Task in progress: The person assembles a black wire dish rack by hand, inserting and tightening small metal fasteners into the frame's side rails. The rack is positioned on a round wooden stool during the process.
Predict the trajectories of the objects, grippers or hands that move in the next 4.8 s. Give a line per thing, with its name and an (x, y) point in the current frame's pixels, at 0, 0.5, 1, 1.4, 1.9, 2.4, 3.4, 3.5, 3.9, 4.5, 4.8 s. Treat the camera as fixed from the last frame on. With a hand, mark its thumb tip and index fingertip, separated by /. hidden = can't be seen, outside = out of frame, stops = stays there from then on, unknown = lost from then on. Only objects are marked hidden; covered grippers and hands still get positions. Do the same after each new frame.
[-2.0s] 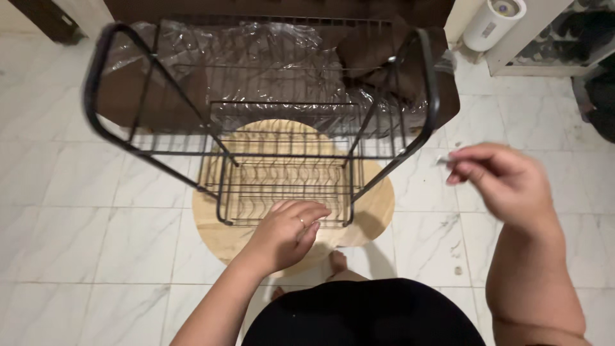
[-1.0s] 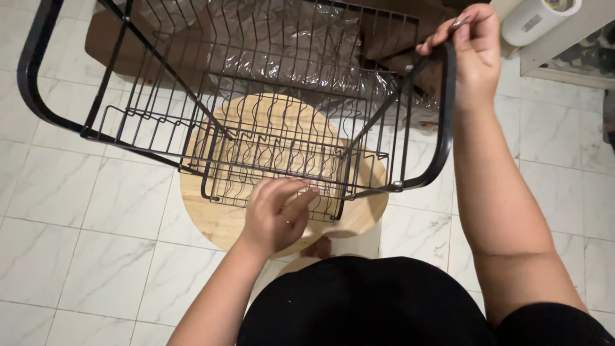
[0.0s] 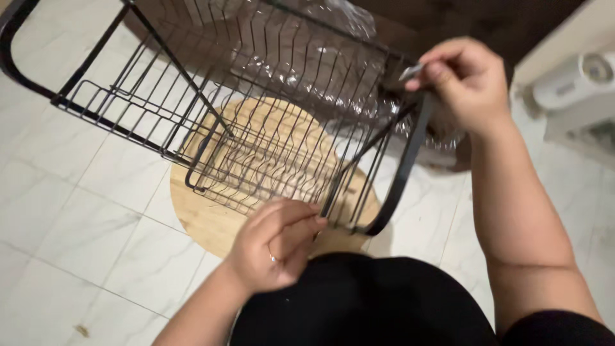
small metal wrench: (410, 72) (403, 101) (402, 99) (409, 99) (408, 99) (412, 97) (412, 89) (413, 89) (406, 93) stops
left hand: (308, 234)/(321, 218) (388, 223)/(375, 199) (392, 217)/(377, 194) (385, 218)/(365, 210) (381, 225)/(360, 228) (388, 221)/(365, 224) (405, 114)/(396, 112) (405, 115)/(398, 109) (418, 100)/(417, 133) (397, 117)/(387, 120) (394, 123)/(391, 120)
right hand: (430, 69)/(427, 68) (414, 86)/(405, 88) (415, 84)/(402, 90) (415, 94)/(405, 95) (414, 92)/(406, 93) (416, 92)/(407, 94) (413, 78)/(409, 80) (413, 79)/(407, 81) (407, 81)/(400, 88) (408, 82)/(403, 86) (409, 79)/(406, 83)

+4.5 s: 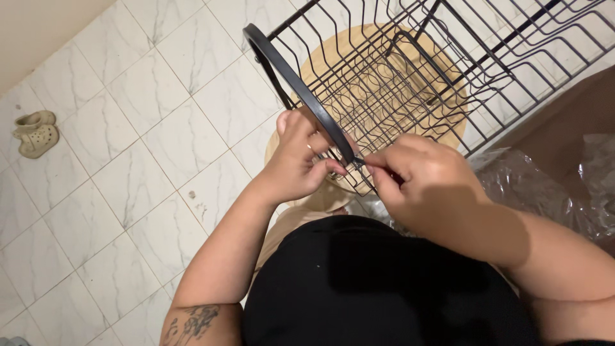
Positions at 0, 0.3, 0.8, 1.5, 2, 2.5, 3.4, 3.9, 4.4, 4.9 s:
small metal wrench: (361, 161) (362, 163) (370, 172) (370, 168) (371, 168) (370, 163) (371, 158) (373, 174) (377, 177) (376, 180)
left hand: (346, 171)/(347, 151) (342, 171)/(347, 160) (345, 168)/(352, 162) (339, 167)/(356, 159) (337, 169)/(359, 159) (339, 170)/(363, 164) (343, 171)/(360, 163) (347, 171)/(362, 163) (351, 176)/(358, 161) (353, 176)/(357, 163)
right hand: (374, 170)/(372, 163) (376, 173)/(374, 166) (382, 183)/(382, 180) (383, 186)/(382, 179) (385, 178)/(383, 175) (386, 162)/(379, 159) (380, 146)/(373, 141) (387, 194)/(381, 185) (393, 193)/(386, 182) (395, 197)/(386, 182)

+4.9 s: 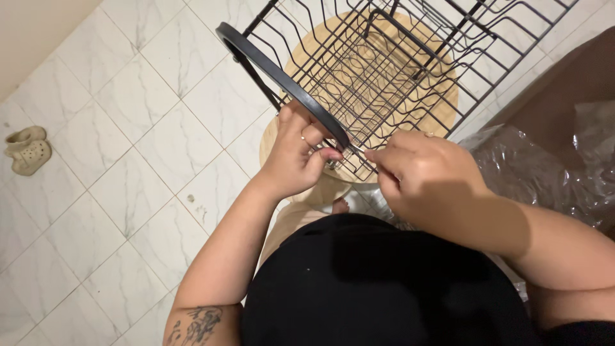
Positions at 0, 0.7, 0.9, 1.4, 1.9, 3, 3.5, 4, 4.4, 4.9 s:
small metal wrench: (361, 154) (378, 121) (369, 121) (339, 118) hidden (330, 130) stops
left hand: (340, 155)/(342, 141) (341, 155)/(332, 130) (340, 154)/(350, 137) (340, 150)/(334, 123) (341, 148)/(333, 118) (333, 151)/(312, 103) (332, 152)/(314, 107) (331, 151)/(303, 111) (333, 153)/(305, 112) (335, 154)/(308, 110)
right hand: (382, 169)/(372, 155) (393, 116)/(380, 95) (369, 106)/(362, 97) (342, 109)/(339, 99) (333, 109)/(338, 102) (313, 122)/(313, 111) (318, 120)/(310, 107) (318, 122)/(314, 115) (317, 125)/(315, 125) (323, 125)/(314, 119)

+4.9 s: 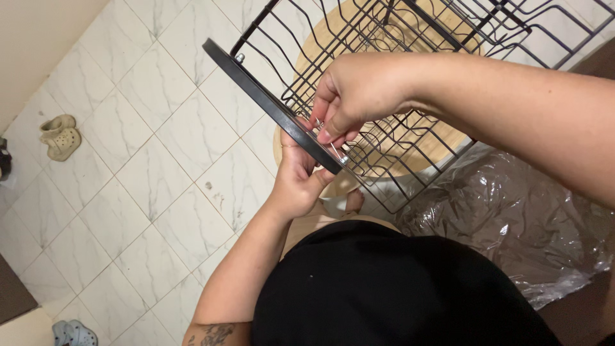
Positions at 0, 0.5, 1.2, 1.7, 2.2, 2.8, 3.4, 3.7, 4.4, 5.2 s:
small metal wrench: (331, 141) (339, 137) (358, 171) (353, 160) (361, 177) (375, 151) (353, 143) (349, 146) (347, 142) (343, 131)
left hand: (339, 167)/(312, 119) (340, 168)/(314, 124) (338, 165)/(329, 135) (335, 163)/(328, 134) (343, 167)/(336, 129) (346, 165)/(338, 123) (346, 164)/(334, 134) (346, 163)/(333, 135) (345, 162)/(332, 138) (345, 161)/(331, 143)
right hand: (326, 137)/(317, 129) (340, 149)/(329, 129) (374, 187)/(374, 182) (366, 164)/(361, 153) (371, 187)/(366, 177) (394, 170)/(389, 153) (363, 144)/(352, 126) (362, 141)/(348, 138) (355, 150)/(337, 134) (336, 131)/(317, 125)

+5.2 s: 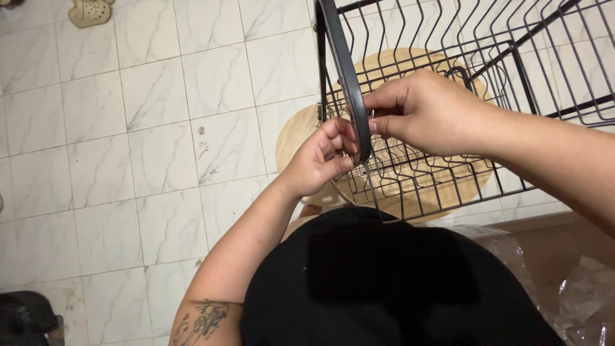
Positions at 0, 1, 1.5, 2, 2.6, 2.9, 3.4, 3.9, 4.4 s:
small metal wrench: (371, 133) (373, 158) (370, 171) (374, 128) (371, 129) (372, 129) (374, 128) (374, 170) (390, 137)
right hand: (367, 128)/(352, 116) (389, 181)/(373, 159) (399, 205)/(379, 193) (377, 107)/(367, 101) (365, 116)/(353, 109) (368, 119)/(359, 110) (373, 134)/(363, 116) (385, 201)/(383, 194) (403, 142)/(399, 121)

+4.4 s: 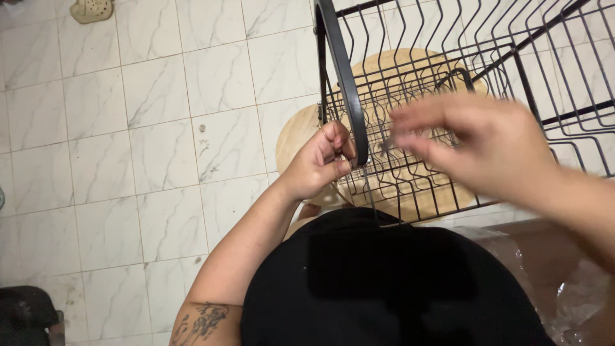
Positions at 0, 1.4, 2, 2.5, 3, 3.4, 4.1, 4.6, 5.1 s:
small metal wrench: (388, 142) (370, 135) (370, 136) (375, 140) (371, 175) (381, 132) (370, 139) stops
right hand: (400, 148)/(398, 126) (367, 123)/(364, 112) (366, 126)/(363, 117) (378, 142)/(375, 127) (391, 213)/(383, 197) (386, 121)/(382, 108) (371, 123)/(363, 119) (368, 120)/(362, 118) (368, 117)/(363, 117)

